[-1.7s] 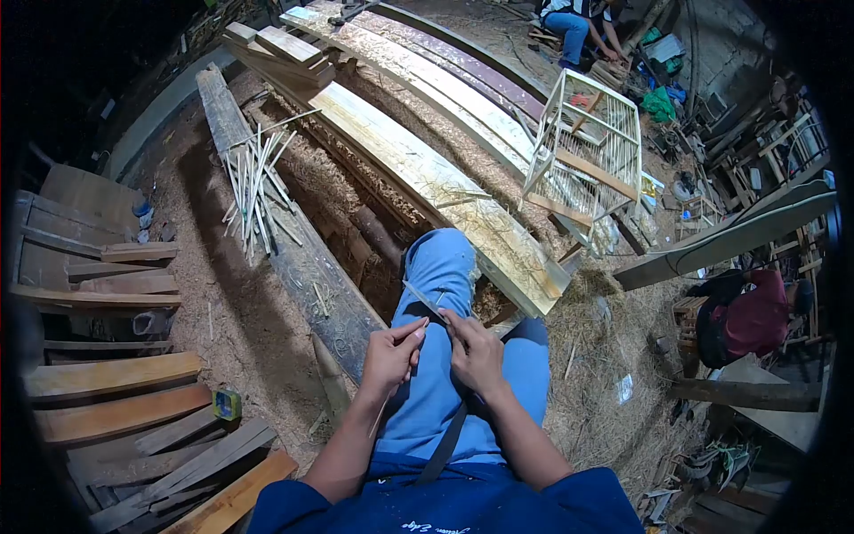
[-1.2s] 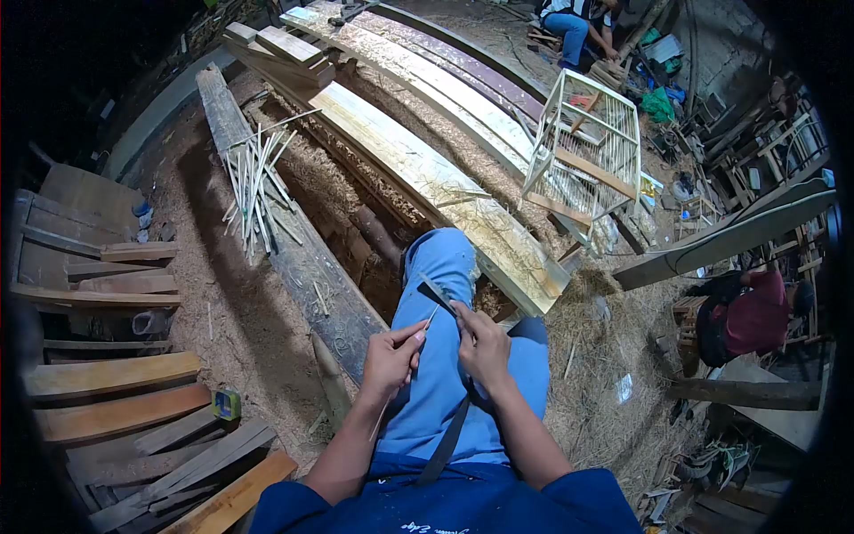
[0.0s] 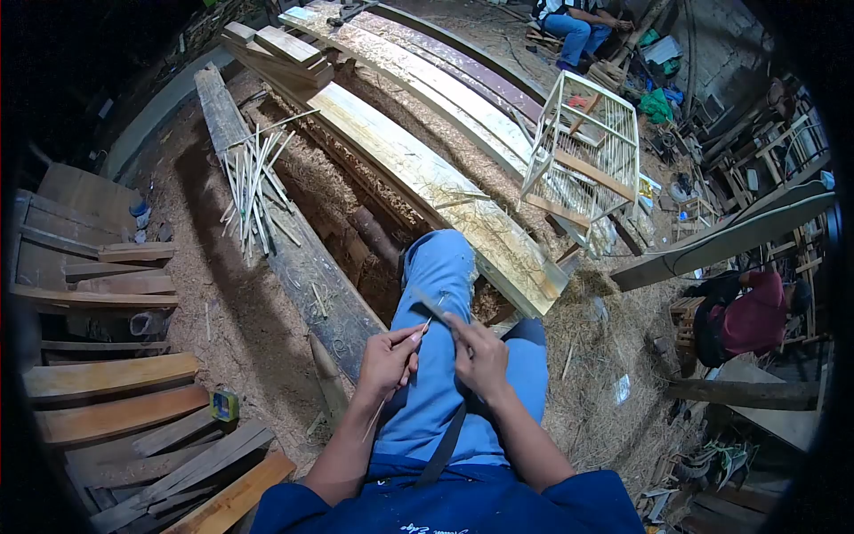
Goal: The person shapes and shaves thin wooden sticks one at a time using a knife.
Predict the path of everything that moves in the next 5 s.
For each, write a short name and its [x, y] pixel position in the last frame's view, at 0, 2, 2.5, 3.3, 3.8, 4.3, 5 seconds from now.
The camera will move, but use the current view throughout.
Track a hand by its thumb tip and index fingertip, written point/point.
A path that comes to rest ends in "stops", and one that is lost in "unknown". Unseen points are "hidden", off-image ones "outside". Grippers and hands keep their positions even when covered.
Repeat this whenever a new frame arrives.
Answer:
metal-bladed knife: [438, 312] [429, 318] [466, 292] [467, 279] [443, 317] [444, 320] [462, 300]
thin wooden stick: [403, 362] [399, 365] [400, 362] [415, 331] [427, 332] stops
left hand: [418, 335]/[426, 328] [417, 333]/[424, 337] [417, 334]/[425, 340] [412, 344]/[418, 343] [420, 346]/[423, 348] unknown
right hand: [462, 334]/[454, 313] [459, 342]/[449, 319] [477, 314]/[476, 299] [466, 288]/[464, 289] [454, 346]/[448, 320] [457, 342]/[454, 318] [477, 322]/[471, 301]

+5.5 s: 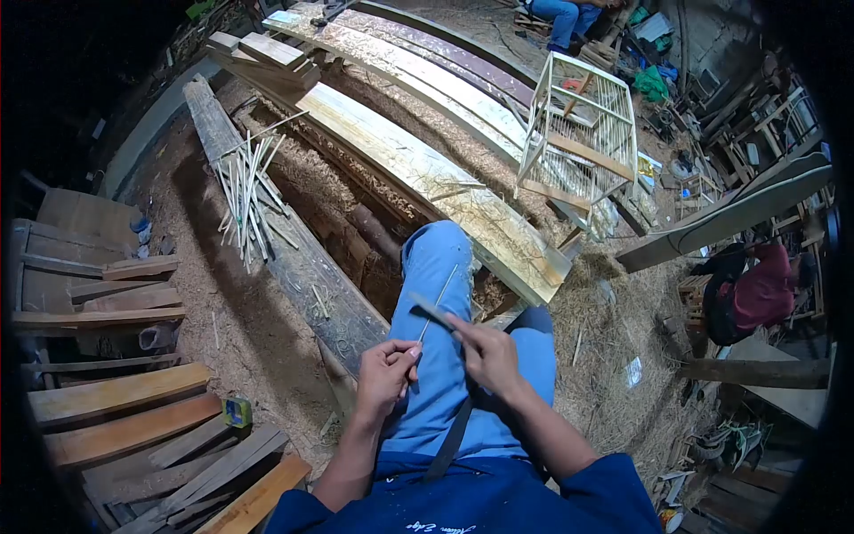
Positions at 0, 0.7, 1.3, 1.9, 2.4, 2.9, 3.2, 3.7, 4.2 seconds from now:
metal-bladed knife: [438, 315] [421, 323] [466, 286] [427, 321] [426, 305] [430, 304] [437, 294] [415, 320] [427, 295]
thin wooden stick: [423, 332] [422, 332] [420, 328] [418, 334] [409, 347] [424, 328] [403, 366] [428, 316] [415, 345]
left hand: [417, 348]/[421, 349] [416, 349]/[419, 350] [410, 346]/[417, 345] [412, 349]/[416, 349] [403, 366]/[406, 363] [419, 346]/[421, 345] [391, 393]/[394, 391] [421, 335]/[423, 338] [406, 373]/[408, 369]
right hand: [457, 338]/[450, 314] [456, 340]/[443, 321] [478, 309]/[473, 288] [444, 343]/[441, 329] [445, 327]/[447, 320] [448, 325]/[453, 322] [452, 314]/[457, 313] [437, 338]/[442, 335] [444, 314]/[451, 313]

